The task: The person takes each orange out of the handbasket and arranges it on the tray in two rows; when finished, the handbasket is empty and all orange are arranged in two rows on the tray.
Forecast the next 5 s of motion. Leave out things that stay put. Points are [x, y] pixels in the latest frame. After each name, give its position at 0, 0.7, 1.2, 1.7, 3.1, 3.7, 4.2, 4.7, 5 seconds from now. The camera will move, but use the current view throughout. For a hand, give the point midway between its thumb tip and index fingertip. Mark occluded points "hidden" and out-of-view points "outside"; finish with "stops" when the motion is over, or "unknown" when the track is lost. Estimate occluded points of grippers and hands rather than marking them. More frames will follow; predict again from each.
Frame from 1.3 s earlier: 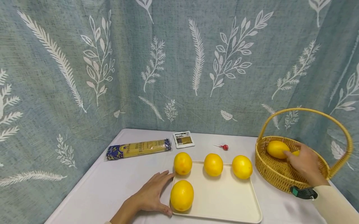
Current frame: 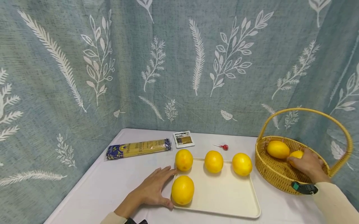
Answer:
orange: [297, 159] [297, 160] [296, 159] [295, 151] [250, 148] [232, 163] [220, 176] [216, 185] [214, 189]
right hand: [286, 151] [286, 154] [286, 153] [284, 146] [239, 144] [220, 159] [210, 173] [205, 182] [203, 185]

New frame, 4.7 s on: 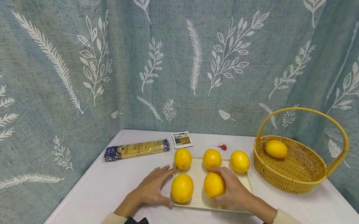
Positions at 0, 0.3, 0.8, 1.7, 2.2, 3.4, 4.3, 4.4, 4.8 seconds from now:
right hand: [204, 182] [201, 186] [201, 186] [200, 185] [201, 185] [245, 144] unknown

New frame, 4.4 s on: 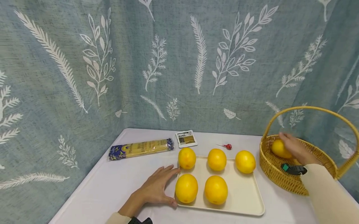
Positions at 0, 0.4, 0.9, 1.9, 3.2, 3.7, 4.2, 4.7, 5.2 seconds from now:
orange: [281, 149] [280, 150] [279, 153] [283, 149] [272, 146] [263, 160] [253, 176] [249, 189] [249, 192]
right hand: [271, 132] [269, 138] [266, 145] [274, 143] [258, 140] [249, 153] [238, 171] [236, 185] [234, 188]

